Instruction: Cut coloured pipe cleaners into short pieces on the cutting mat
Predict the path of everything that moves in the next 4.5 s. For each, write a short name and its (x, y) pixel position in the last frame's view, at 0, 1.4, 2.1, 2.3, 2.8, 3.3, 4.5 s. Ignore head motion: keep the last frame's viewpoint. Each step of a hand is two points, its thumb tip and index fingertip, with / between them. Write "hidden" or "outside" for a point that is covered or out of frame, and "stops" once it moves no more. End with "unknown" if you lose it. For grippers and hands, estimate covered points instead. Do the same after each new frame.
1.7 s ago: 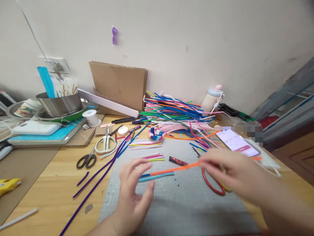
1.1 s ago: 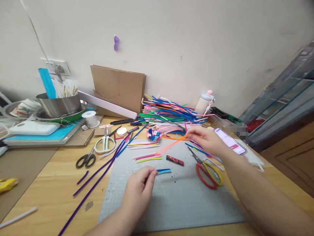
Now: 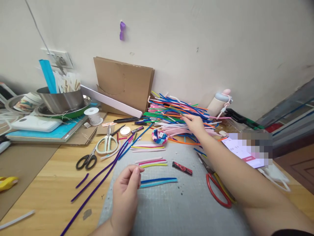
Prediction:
dark green pipe cleaner: hidden (166, 182) (165, 181) (166, 176) (169, 166) (170, 210) outside
left hand: (138, 168)/(142, 173) (122, 170)/(124, 164) (124, 170)/(125, 165) (125, 170)/(125, 165) (126, 170)/(127, 165) (154, 219)/(157, 198) outside
right hand: (183, 116)/(180, 116) (170, 182)/(168, 185) (168, 183)/(168, 186) (170, 177)/(169, 180) (172, 167)/(170, 170) (179, 214)/(165, 209) outside

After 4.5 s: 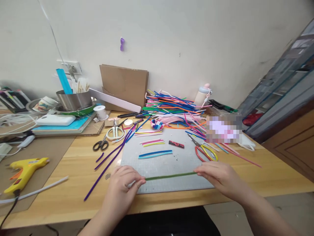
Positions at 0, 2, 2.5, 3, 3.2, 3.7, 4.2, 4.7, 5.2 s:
left hand: (145, 179)/(145, 183) (135, 142)/(132, 140) (146, 148)/(147, 146) (149, 152)/(153, 151) stops

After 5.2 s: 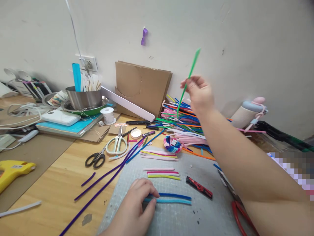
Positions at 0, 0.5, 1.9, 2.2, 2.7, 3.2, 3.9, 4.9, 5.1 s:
bright green pipe cleaner: (187, 82) (201, 202) (195, 211) (193, 213) (192, 211) (208, 211) (191, 215) (196, 208) (197, 207)
left hand: (152, 200)/(159, 201) (140, 183)/(143, 177) (143, 214)/(140, 201) (138, 211)/(139, 198) (144, 202)/(149, 201) (149, 197)/(151, 207) (141, 204)/(147, 192) (144, 199)/(144, 208) (144, 199)/(144, 207)
right hand: (187, 81)/(184, 81) (194, 200)/(188, 204) (190, 213)/(179, 211) (185, 215)/(176, 215) (181, 213)/(172, 210) (197, 206)/(195, 213) (182, 216)/(177, 221) (201, 211)/(196, 205) (201, 210)/(194, 206)

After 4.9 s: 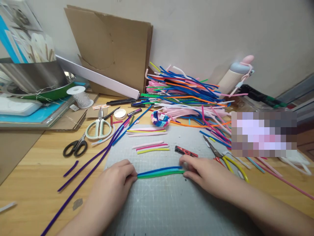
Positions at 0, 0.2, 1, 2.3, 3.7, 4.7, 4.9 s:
orange pipe cleaner: (194, 126) (194, 126) (195, 125) (182, 185) (184, 186) (179, 173) (180, 176)
bright green pipe cleaner: (183, 172) (183, 171) (183, 182) (183, 183) (184, 185) (181, 172) (182, 176)
short dark blue pipe cleaner piece: (159, 169) (158, 169) (158, 170) (153, 175) (160, 174) (159, 168) (159, 169)
short light blue pipe cleaner piece: (159, 172) (158, 172) (157, 174) (153, 177) (158, 177) (159, 171) (159, 172)
bunch of pink and light blue pipe cleaners: hidden hidden (228, 132) (225, 176) (218, 145) (238, 155) (238, 155)
right hand: (187, 173)/(182, 169) (187, 172)/(181, 170) (192, 123)/(190, 125) (161, 184)/(162, 188) (212, 144)/(215, 147) (184, 173)/(184, 174) (186, 175)/(187, 178)

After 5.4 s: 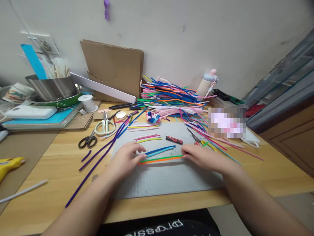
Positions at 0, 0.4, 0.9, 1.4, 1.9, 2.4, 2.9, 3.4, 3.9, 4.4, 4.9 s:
orange pipe cleaner: (174, 161) (173, 168) (170, 167) (175, 169) (178, 165) (171, 170) stops
bright green pipe cleaner: (177, 157) (180, 166) (179, 161) (194, 191) (184, 171) (185, 184) (158, 196) (155, 194) (155, 192) (158, 191) (159, 191)
red and yellow scissors: (201, 144) (201, 144) (201, 144) (201, 146) (231, 134) (187, 177) (149, 199) (145, 192) (151, 185) (163, 176) (162, 178)
left hand: (146, 155)/(146, 153) (152, 173)/(153, 169) (145, 174)/(151, 174) (147, 188)/(156, 184) (151, 174)/(153, 177) (146, 181)/(148, 182) (110, 207)/(112, 196) (97, 219)/(103, 199) (102, 217)/(107, 198) (103, 216)/(107, 197) (103, 215)/(106, 197)
right hand: (185, 155)/(188, 159) (186, 166)/(189, 169) (177, 141)/(174, 139) (205, 151)/(205, 149) (233, 132)/(228, 136) (182, 179)/(184, 181) (152, 198)/(154, 205) (147, 194)/(148, 199) (150, 193)/(152, 195) (160, 187)/(169, 190) (159, 190)/(168, 191)

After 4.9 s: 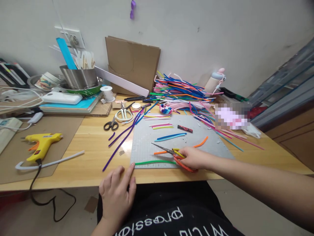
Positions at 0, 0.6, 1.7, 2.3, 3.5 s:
right hand: (175, 163)/(183, 164) (173, 162)/(182, 164) (170, 162)/(179, 165) (169, 161)/(180, 165) unknown

